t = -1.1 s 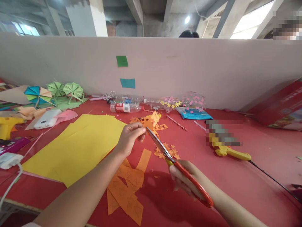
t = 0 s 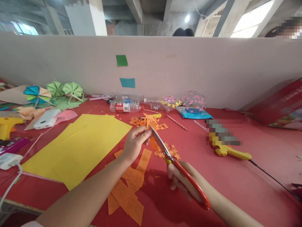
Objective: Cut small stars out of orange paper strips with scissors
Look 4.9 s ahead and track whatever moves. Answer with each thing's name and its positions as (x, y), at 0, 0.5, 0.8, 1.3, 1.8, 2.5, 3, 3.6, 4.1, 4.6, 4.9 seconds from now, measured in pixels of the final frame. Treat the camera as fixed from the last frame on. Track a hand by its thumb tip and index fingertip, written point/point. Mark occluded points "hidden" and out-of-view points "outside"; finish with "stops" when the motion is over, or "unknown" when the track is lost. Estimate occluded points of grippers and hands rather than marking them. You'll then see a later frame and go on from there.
orange paper strip with star cutouts: (151, 126) (152, 126) (155, 121) (158, 129) (158, 129) (159, 132) (157, 135) (158, 136) (158, 136) (158, 137) (157, 138)
left hand: (151, 131)/(148, 141) (150, 131)/(150, 140) (147, 128)/(148, 136) (144, 128)/(144, 134) stops
right hand: (166, 162)/(172, 178) (163, 164)/(173, 179) (164, 164)/(174, 178) (164, 166)/(176, 179) (164, 166)/(177, 177) (164, 164)/(177, 178) (165, 164)/(175, 179) (166, 164)/(175, 179) (165, 165)/(174, 179) (164, 167)/(176, 179) (164, 168)/(177, 179)

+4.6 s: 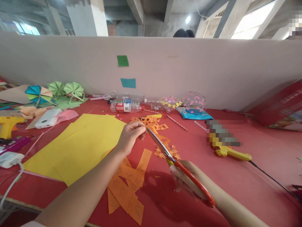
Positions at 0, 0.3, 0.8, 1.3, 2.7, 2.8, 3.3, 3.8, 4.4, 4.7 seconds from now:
red and yellow handled scissors: (173, 160) (173, 160) (173, 160) (172, 160) (186, 143) (185, 142) (184, 144) (201, 138) (196, 139) (179, 146)
orange paper strip with star cutouts: (158, 137) (158, 138) (159, 130) (157, 126) (165, 146) (167, 148) (168, 151) (175, 151) (170, 151) (161, 150)
left hand: (145, 128)/(145, 133) (145, 128)/(145, 133) (146, 128)/(145, 136) (148, 130)/(148, 138) (156, 139)/(153, 146) (159, 143)/(156, 149) (161, 144)/(163, 147) (165, 153)/(167, 150) (165, 153)/(167, 153) (158, 144)/(156, 150)
right hand: (164, 167)/(176, 179) (164, 168)/(177, 180) (166, 164)/(176, 180) (170, 166)/(175, 180) (175, 150)/(178, 159) (174, 150)/(177, 157) (171, 156)/(174, 163) (183, 145)/(192, 164) (186, 147)/(185, 163) (170, 155)/(172, 161)

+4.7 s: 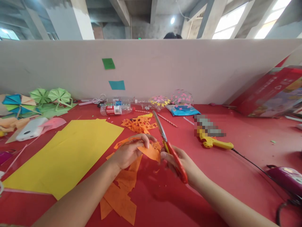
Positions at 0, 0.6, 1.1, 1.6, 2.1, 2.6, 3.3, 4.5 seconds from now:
red and yellow handled scissors: (167, 143) (169, 142) (168, 142) (163, 152) (163, 155) (161, 151) (174, 155) (162, 155)
orange paper strip with star cutouts: (149, 149) (155, 143) (137, 126) (138, 126) (138, 125) (137, 119) (148, 115) (140, 122)
left hand: (146, 143)/(145, 149) (155, 146)/(156, 149) (141, 133)/(138, 135) (137, 130)/(135, 134) (137, 131)/(135, 137) (136, 123)/(134, 129) (148, 120)/(142, 125) (140, 128)/(135, 132)
right hand: (159, 152)/(162, 158) (160, 155)/(165, 160) (160, 155)/(167, 160) (157, 160)/(169, 165) (159, 165)/(170, 167) (155, 159)/(168, 166) (166, 160)/(179, 173) (155, 158)/(168, 172)

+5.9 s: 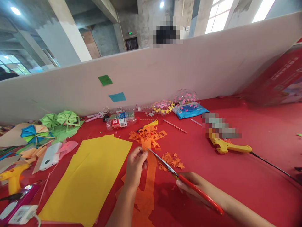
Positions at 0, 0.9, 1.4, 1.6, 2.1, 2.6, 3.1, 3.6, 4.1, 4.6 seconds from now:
left hand: (147, 151)/(145, 158) (148, 151)/(145, 157) (146, 151)/(146, 156) (147, 152)/(147, 156) (147, 152)/(148, 155) (146, 151)/(144, 162) (148, 152)/(147, 163) (147, 153)/(146, 162) (151, 154)/(151, 163) (149, 155)/(148, 164)
right hand: (173, 179)/(186, 192) (171, 186)/(185, 195) (172, 184)/(183, 199) (170, 184)/(184, 197) (169, 182)/(184, 196) (171, 183)/(186, 195) (172, 183)/(183, 201) (169, 186)/(185, 199) (169, 183)/(187, 199) (169, 184)/(187, 195)

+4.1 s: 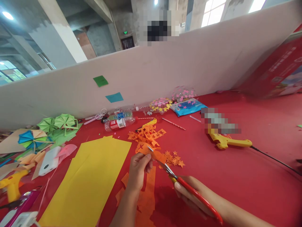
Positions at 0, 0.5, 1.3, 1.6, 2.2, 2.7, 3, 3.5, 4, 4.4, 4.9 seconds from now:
red and yellow handled scissors: (175, 177) (176, 178) (175, 176) (175, 178) (174, 178) (174, 179) (174, 180) (175, 179) (176, 179) (177, 179) (178, 172)
orange paper strip with star cutouts: (151, 151) (149, 152) (149, 154) (150, 155) (150, 154) (150, 154) (150, 154) (149, 155) (144, 154) (144, 153) (148, 148)
left hand: (150, 154)/(150, 163) (148, 155)/(147, 164) (146, 152)/(147, 157) (147, 152)/(149, 156) (147, 152)/(147, 157) (147, 152)/(147, 160) (147, 152)/(147, 161) (146, 152)/(147, 157) (141, 151)/(142, 158) (143, 152)/(143, 160) (152, 153)/(151, 154)
right hand: (169, 183)/(188, 198) (169, 184)/(188, 194) (169, 182)/(187, 194) (169, 189)/(186, 196) (167, 189)/(186, 194) (166, 189)/(184, 196) (166, 189)/(183, 196) (167, 189)/(185, 195) (168, 190)/(187, 195) (170, 191)/(190, 196) (176, 175)/(188, 197)

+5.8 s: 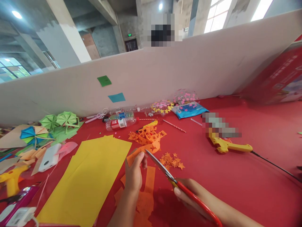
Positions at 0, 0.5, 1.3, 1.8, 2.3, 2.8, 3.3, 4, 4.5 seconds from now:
orange paper strip with star cutouts: (144, 150) (144, 149) (145, 150) (145, 150) (144, 150) (145, 155) (145, 157) (146, 152) (146, 153)
left hand: (143, 151)/(145, 159) (141, 151)/(144, 160) (142, 152)/(145, 161) (143, 152)/(146, 161) (136, 148)/(138, 148) (143, 150)/(143, 155) (143, 152)/(142, 157) stops
right hand: (169, 192)/(185, 199) (170, 193)/(184, 200) (167, 190)/(185, 199) (167, 192)/(184, 198) (168, 186)/(187, 193) (169, 188)/(187, 196) (170, 192)/(186, 200) (170, 192)/(188, 200) (171, 188)/(186, 198)

